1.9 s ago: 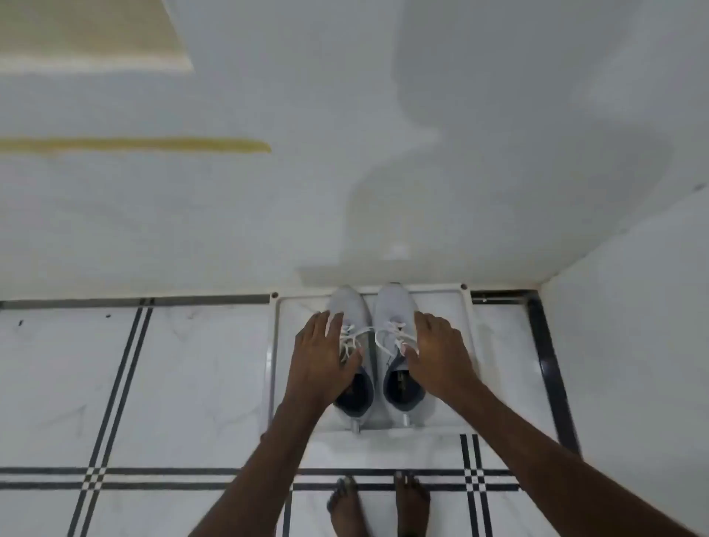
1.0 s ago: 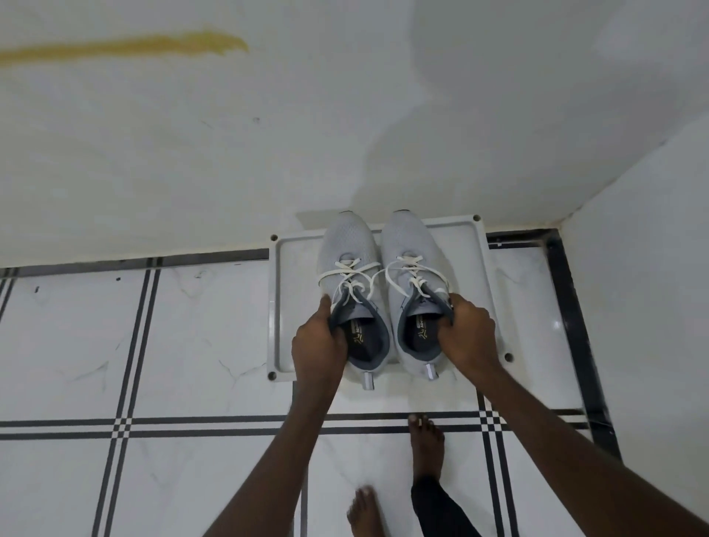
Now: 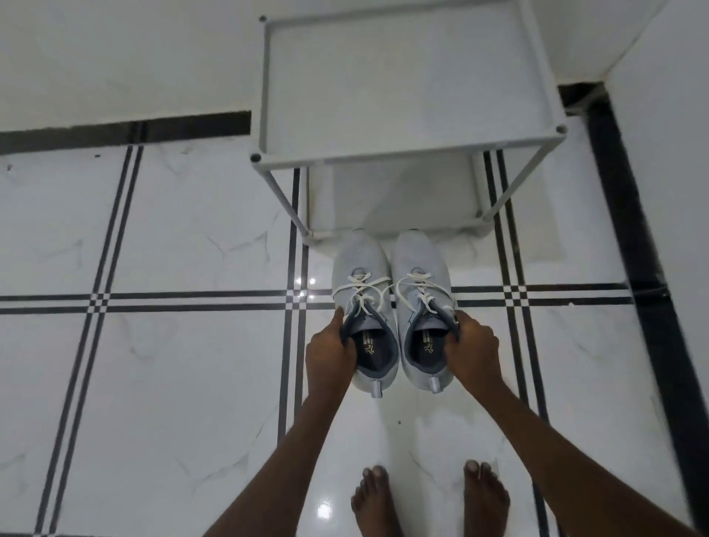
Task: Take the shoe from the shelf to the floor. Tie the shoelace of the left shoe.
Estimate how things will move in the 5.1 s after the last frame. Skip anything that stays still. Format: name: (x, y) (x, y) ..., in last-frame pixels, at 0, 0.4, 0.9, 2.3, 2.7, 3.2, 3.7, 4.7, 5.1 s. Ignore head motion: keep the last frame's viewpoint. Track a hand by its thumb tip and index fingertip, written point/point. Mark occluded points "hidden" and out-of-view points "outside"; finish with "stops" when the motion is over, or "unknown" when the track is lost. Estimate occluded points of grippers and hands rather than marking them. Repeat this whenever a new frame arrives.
grey sneaker with white laces: (366, 310) (359, 310) (330, 314) (334, 311) (326, 317) (324, 320) (327, 320) (321, 326) (321, 326)
grey sneaker with white laces: (424, 308) (401, 306) (392, 298) stops
left hand: (343, 340)/(343, 305) (343, 331)/(342, 309) (319, 326)/(315, 314) (331, 320)/(321, 306) (316, 325)/(312, 327) (308, 324)/(306, 326) (290, 333)/(296, 341) (323, 300)/(325, 296) (309, 299)/(315, 303)
right hand: (457, 337)/(453, 329) (423, 328)/(422, 320) (354, 310)/(349, 298) (339, 290)/(327, 286) (352, 274)/(343, 263) (348, 306)/(350, 307) (346, 315)/(351, 326) (322, 280)/(319, 284) (325, 289)/(317, 290)

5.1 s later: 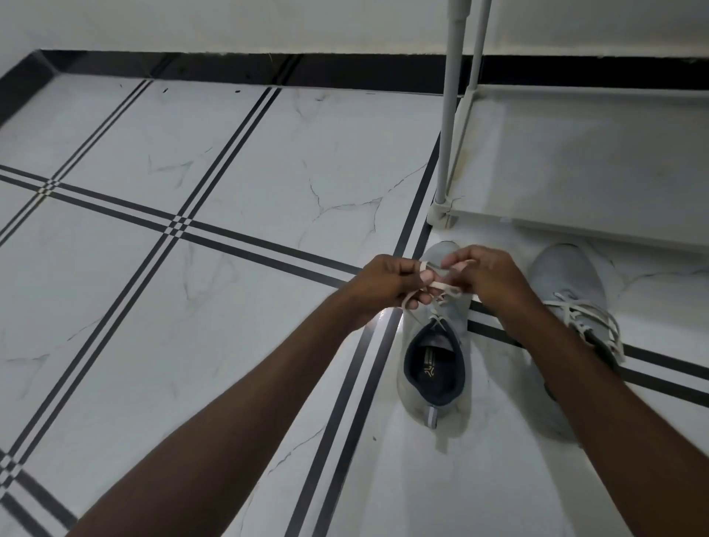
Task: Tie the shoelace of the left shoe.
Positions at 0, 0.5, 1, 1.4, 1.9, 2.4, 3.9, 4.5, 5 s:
left hand: (432, 277)/(438, 287) (417, 280)/(432, 268) (380, 313)/(375, 310) (424, 323)/(420, 312) (413, 318)/(407, 316) (387, 324)/(384, 328) (423, 300)/(431, 298) (427, 285)/(438, 296) (433, 300)/(432, 298)
right hand: (459, 273)/(446, 270) (431, 300)/(416, 297) (504, 275)/(519, 289) (449, 314)/(456, 292) (450, 317)/(457, 328) (464, 310)/(475, 335) (439, 290)/(423, 284) (438, 288)/(436, 291) (448, 311)/(430, 304)

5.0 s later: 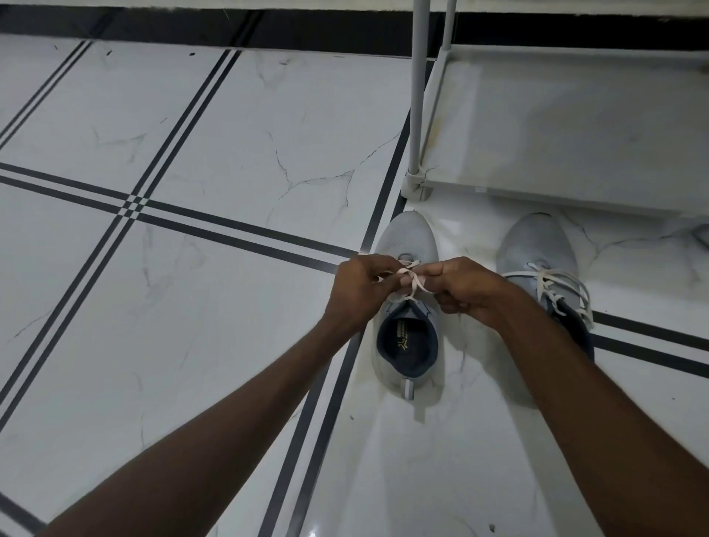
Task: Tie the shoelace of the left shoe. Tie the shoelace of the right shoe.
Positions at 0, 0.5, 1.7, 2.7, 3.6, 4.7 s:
grey sneaker with white laces: (407, 304) (413, 297) (449, 303) stops
grey sneaker with white laces: (545, 299) (545, 299) (545, 299) (569, 313) (560, 309) (546, 309)
left hand: (407, 276)/(407, 274) (366, 292)/(374, 304) (423, 252)/(429, 254) (585, 314)/(567, 305) (550, 315)/(534, 296) (507, 297)/(494, 307)
right hand: (424, 287)/(405, 280) (458, 286)/(452, 292) (465, 247)/(464, 248) (593, 284)/(598, 293) (590, 305)/(614, 331) (631, 334)/(659, 360)

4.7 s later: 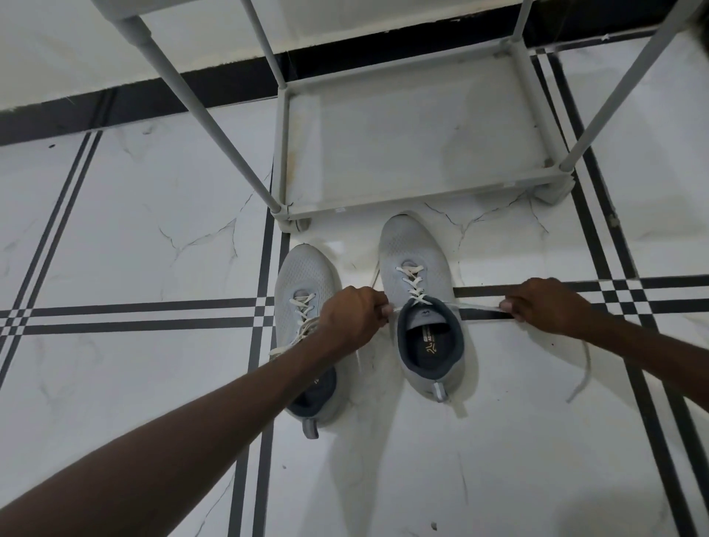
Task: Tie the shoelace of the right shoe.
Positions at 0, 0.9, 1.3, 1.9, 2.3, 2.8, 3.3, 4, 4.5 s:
left hand: (385, 303)/(379, 315) (419, 246)/(429, 237) (453, 252)/(453, 259) (406, 249)/(411, 247) (399, 252)/(414, 244) (382, 294)/(375, 279) (413, 313)/(401, 303) (386, 327)/(378, 324) (380, 251)/(383, 276)
right hand: (501, 300)/(523, 318) (460, 241)/(464, 252) (448, 216)/(455, 211) (451, 250)/(451, 278) (437, 268)/(435, 280) (468, 242)/(488, 250) (441, 298)/(442, 300) (457, 300)/(480, 316) (454, 255)/(448, 279)

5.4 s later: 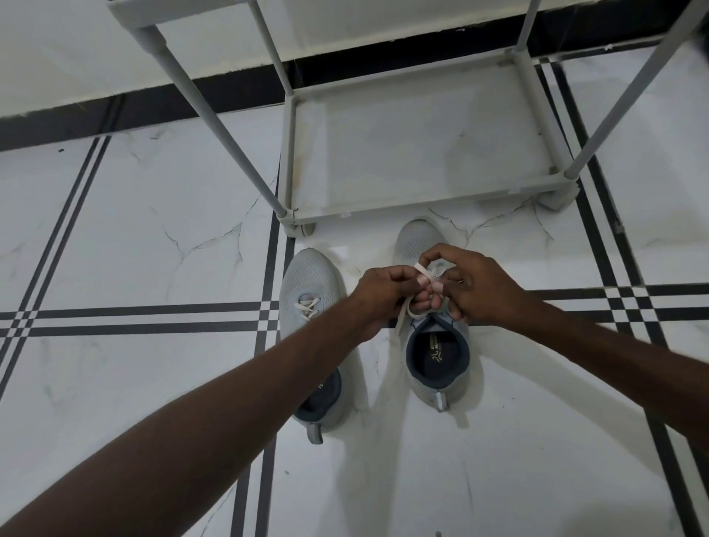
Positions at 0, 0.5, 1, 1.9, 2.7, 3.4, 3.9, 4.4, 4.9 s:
grey sneaker with white laces: (311, 327) (311, 327) (311, 327) (311, 327) (311, 327) (311, 327) (311, 327) (305, 339) (285, 297)
left hand: (426, 282)/(430, 286) (430, 279)/(434, 288) (431, 291)/(419, 291) (368, 333)/(378, 337) (436, 315)/(415, 314) (415, 331)/(414, 325) (387, 294)/(351, 271) (307, 374)/(297, 368) (317, 385)/(317, 372)
right hand: (437, 280)/(422, 268) (434, 282)/(434, 282) (442, 292)/(423, 292) (492, 292)/(497, 299) (451, 325)/(435, 305) (444, 317)/(456, 320) (443, 339)/(461, 318) (428, 362)/(446, 346) (468, 367)/(474, 352)

